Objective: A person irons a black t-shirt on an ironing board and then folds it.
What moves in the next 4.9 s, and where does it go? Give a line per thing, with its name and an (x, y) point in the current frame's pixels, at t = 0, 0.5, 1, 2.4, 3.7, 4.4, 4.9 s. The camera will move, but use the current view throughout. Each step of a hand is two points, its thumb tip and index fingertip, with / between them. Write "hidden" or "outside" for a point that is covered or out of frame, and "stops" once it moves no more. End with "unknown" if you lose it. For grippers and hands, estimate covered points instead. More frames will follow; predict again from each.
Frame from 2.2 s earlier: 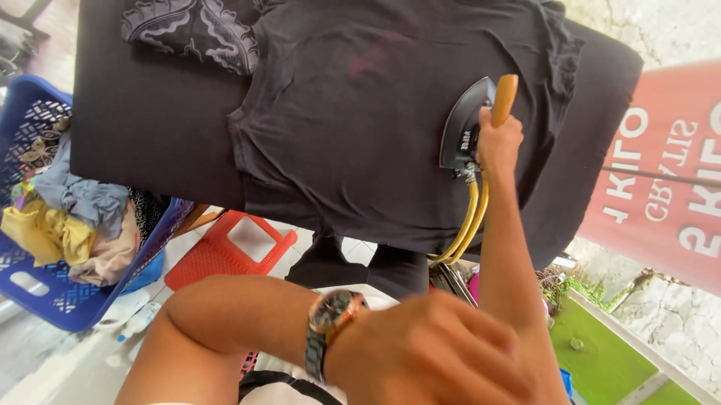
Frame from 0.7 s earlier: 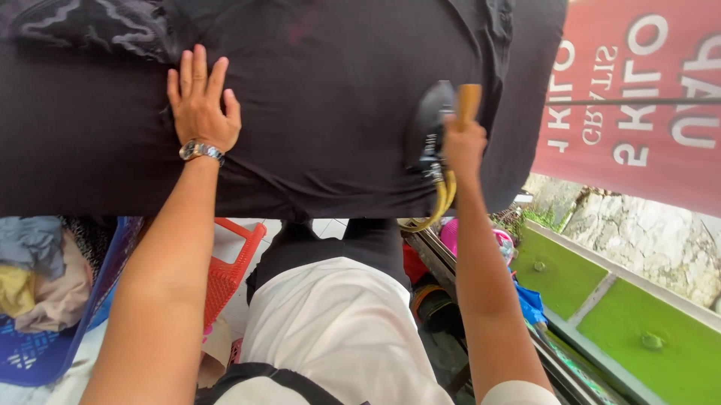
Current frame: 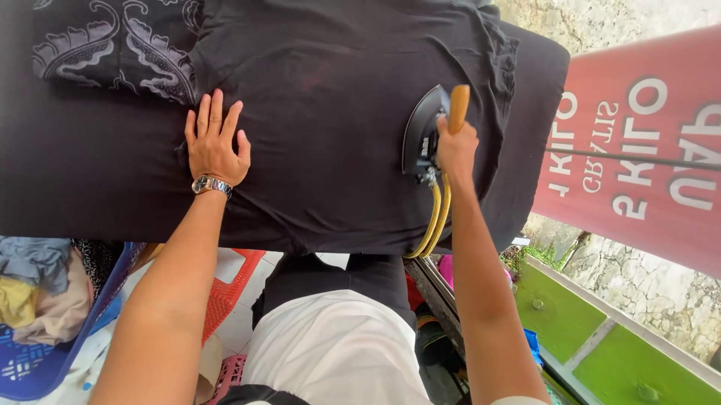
steam iron with wooden handle: (430, 130) (441, 114) (441, 114) (418, 82) (304, 76) (479, 137) (389, 159)
black t-shirt: (344, 124) (344, 124) (349, 125) (361, 130) stops
left hand: (242, 128)/(241, 99) (245, 126)/(243, 95) (244, 129)/(241, 97) (242, 133)/(240, 102) (245, 131)/(244, 100) (241, 129)/(242, 99) (231, 142)/(192, 118)
right hand: (442, 118)/(444, 134) (503, 74)/(518, 80) (538, 61)/(532, 65) (431, 47)/(434, 66) (284, 56)/(302, 69) (503, 113)/(496, 126) (387, 152)/(404, 164)

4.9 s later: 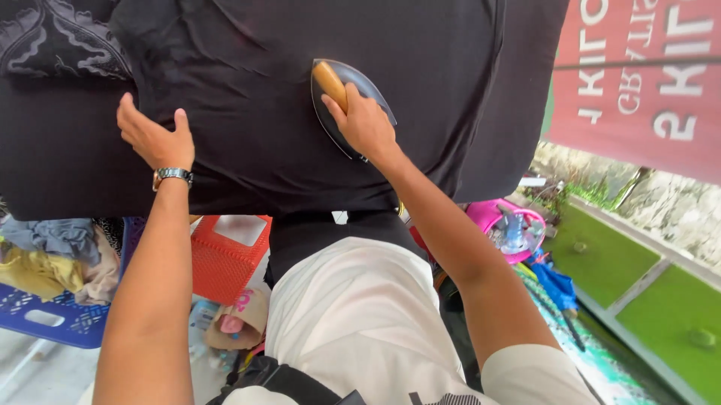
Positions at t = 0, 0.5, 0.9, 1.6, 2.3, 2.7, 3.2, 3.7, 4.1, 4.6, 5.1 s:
steam iron with wooden handle: (349, 107) (411, 115) (340, 121) (395, 122) (264, 106) (326, 126) (471, 91) (408, 103) (517, 81) (504, 144) (508, 138)
black t-shirt: (304, 101) (321, 105) (324, 95) (318, 95) (330, 76) (326, 79) (320, 90) (315, 71) stops
left hand: (179, 111)/(127, 93) (148, 137)/(144, 144) (166, 159)/(166, 171) (157, 158)/(138, 165) (159, 108)/(151, 116) (163, 110)/(150, 117) (161, 106)/(148, 114) (281, 113)/(261, 79) (258, 105)/(233, 73) (349, 136)/(344, 100) (261, 148)/(248, 120)
right hand: (325, 98)/(351, 110) (406, 107)/(418, 112) (313, 128)/(327, 115) (388, 119)/(402, 124) (236, 127)/(255, 116) (303, 136)/(322, 128) (487, 68)/(484, 88) (410, 88)/(415, 97) (539, 53)/(535, 80) (509, 132)/(512, 148) (513, 124)/(518, 136)

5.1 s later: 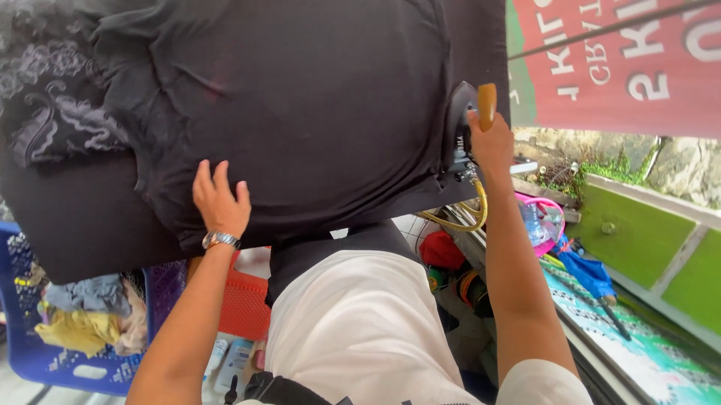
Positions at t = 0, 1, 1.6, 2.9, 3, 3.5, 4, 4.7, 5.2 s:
steam iron with wooden handle: (470, 128) (481, 117) stops
black t-shirt: (282, 113) (285, 105) (285, 70) (274, 106) (270, 108) (268, 110) (275, 122) (279, 123) (265, 107)
left hand: (242, 183)/(224, 161) (159, 201)/(155, 195) (166, 177)/(138, 172) (138, 232)/(126, 225) (143, 220)/(128, 216) (162, 217)/(144, 229) (159, 227)/(164, 232) (197, 193)/(187, 201) (174, 187)/(162, 190)
right hand: (470, 114)/(480, 124) (427, 132)/(426, 128) (422, 115)/(429, 115) (426, 149)/(432, 143) (411, 149)/(420, 146) (413, 167)/(426, 172) (432, 170)/(425, 170) (399, 147)/(402, 144) (393, 126)/(412, 116)

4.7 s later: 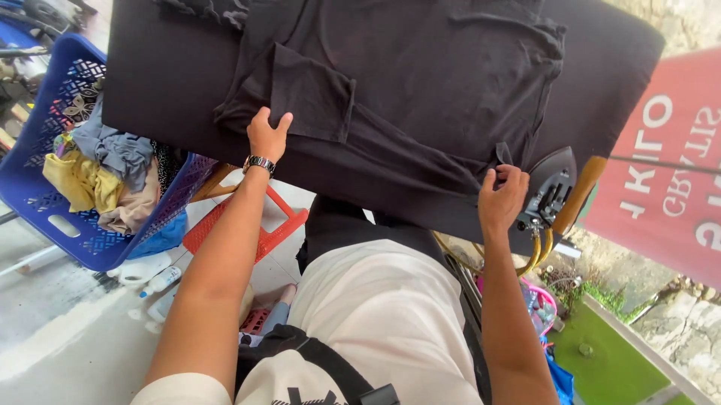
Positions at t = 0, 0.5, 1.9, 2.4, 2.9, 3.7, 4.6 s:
black t-shirt: (394, 96) (392, 76) (385, 86) (396, 87) (389, 90) (400, 85) (400, 75)
left hand: (290, 114)/(276, 116) (282, 96)/(272, 92) (480, 201)/(476, 203) (480, 206)/(477, 206) (471, 207)/(484, 206) (490, 210)/(498, 210) (344, 115)/(336, 84)
right hand: (494, 170)/(501, 169) (494, 152)/(513, 152) (558, 8)/(560, 22) outside/(570, 16) (549, 2)/outside outside (504, 133)/(513, 120)

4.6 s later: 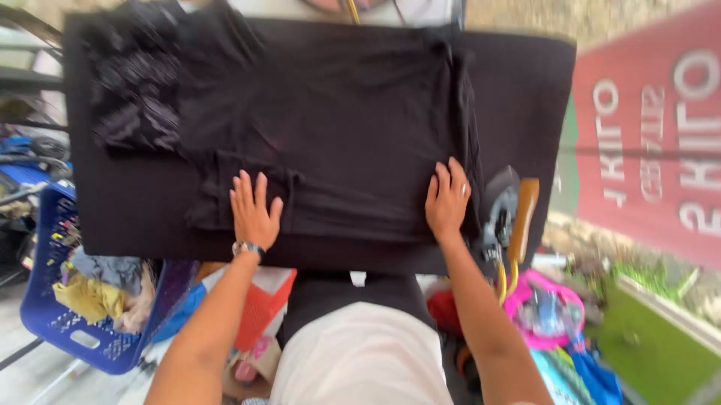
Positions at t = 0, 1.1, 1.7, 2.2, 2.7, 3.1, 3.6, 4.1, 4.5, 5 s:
steam iron with wooden handle: (507, 216) (462, 243) (362, 214) (307, 220) (406, 229) (354, 226) (253, 206) (217, 216) (210, 206) (214, 218)
left hand: (279, 199)/(261, 176) (271, 201)/(259, 179) (258, 192)/(246, 169) (289, 197)/(288, 172) (273, 190)/(274, 165) (241, 192)/(230, 168) (214, 205)/(200, 183) (209, 206)/(193, 186) stops
right hand: (434, 178)/(436, 166) (470, 236)/(481, 244) (369, 200)/(387, 205) (310, 202)/(330, 202) (419, 213)/(431, 219) (372, 212)/(387, 220) (263, 191)/(288, 189) (232, 205)/(257, 201) (222, 190)/(246, 189) (229, 202)/(251, 202)

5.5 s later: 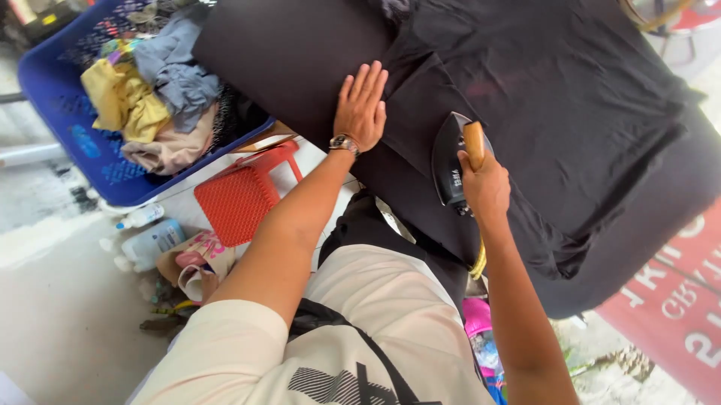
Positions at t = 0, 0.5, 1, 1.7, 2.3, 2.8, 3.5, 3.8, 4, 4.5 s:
steam iron with wooden handle: (460, 161) (583, 221) (624, 256) (668, 302) (655, 312) (680, 270) (701, 285) (708, 284) outside outside
black t-shirt: (530, 124) (530, 124) (530, 124) (530, 124) (530, 124) (530, 124) (530, 124) (530, 124) (530, 124) (501, 109)
left hand: (383, 102)/(385, 71) (387, 100)/(393, 74) (444, 115)/(449, 83) (449, 123)/(452, 93) (442, 107)/(444, 76) (447, 122)/(441, 78) (448, 120)/(442, 80) (448, 121)/(441, 81) (451, 96)/(448, 79) outside
right hand: (463, 153)/(473, 168) (540, 193)/(541, 200) (550, 222)/(545, 237) (599, 233)/(583, 235) (589, 251)/(578, 248) (587, 221)/(577, 228) (622, 257)/(613, 269) (619, 257)/(608, 266) (635, 256)/(647, 268) (660, 121)/(689, 135)

